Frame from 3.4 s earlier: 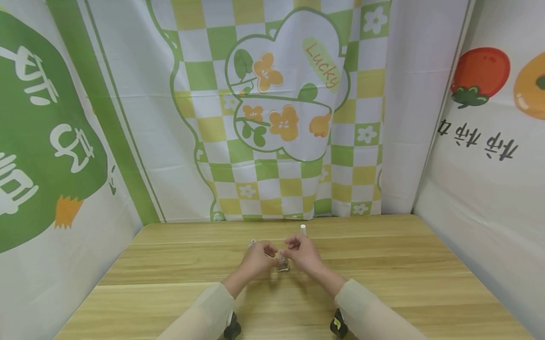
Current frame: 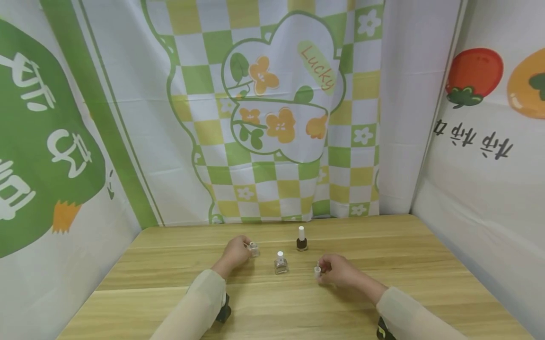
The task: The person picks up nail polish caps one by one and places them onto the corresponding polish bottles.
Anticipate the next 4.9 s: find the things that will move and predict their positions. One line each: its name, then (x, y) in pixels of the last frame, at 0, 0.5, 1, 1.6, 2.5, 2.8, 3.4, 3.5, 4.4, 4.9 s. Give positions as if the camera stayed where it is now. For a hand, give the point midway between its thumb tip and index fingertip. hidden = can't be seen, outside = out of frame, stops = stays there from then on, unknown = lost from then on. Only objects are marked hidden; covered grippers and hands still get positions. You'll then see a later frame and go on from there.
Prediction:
clear glass nail polish bottle: (254, 250) (254, 250) (254, 249) (255, 243) (275, 257) (282, 262) (291, 271) (292, 272) (294, 274) (297, 276)
white nail polish brush cap: (318, 272) (318, 273) (319, 269) (324, 256) (322, 250) (318, 253) (314, 260) (314, 261) (313, 263) (308, 264)
left hand: (246, 249) (244, 250) (245, 247) (248, 242) (268, 255) (275, 262) (285, 268) (286, 269) (288, 272) (290, 274)
right hand: (310, 273) (310, 273) (310, 270) (314, 257) (311, 252) (307, 256) (304, 263) (304, 265) (303, 265) (298, 265)

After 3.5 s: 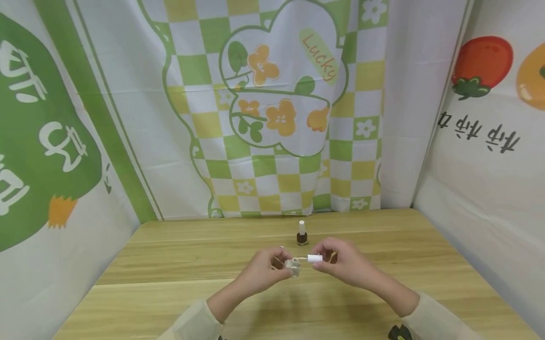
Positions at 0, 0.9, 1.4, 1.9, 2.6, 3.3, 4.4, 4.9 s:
clear glass nail polish bottle: (293, 268) (295, 270) (298, 273) (300, 275) stops
left hand: (286, 265) (288, 268) (291, 270) (294, 271) stops
right hand: (304, 261) (304, 261) (299, 261) (296, 262) (297, 264) (297, 259) (294, 256) (295, 261)

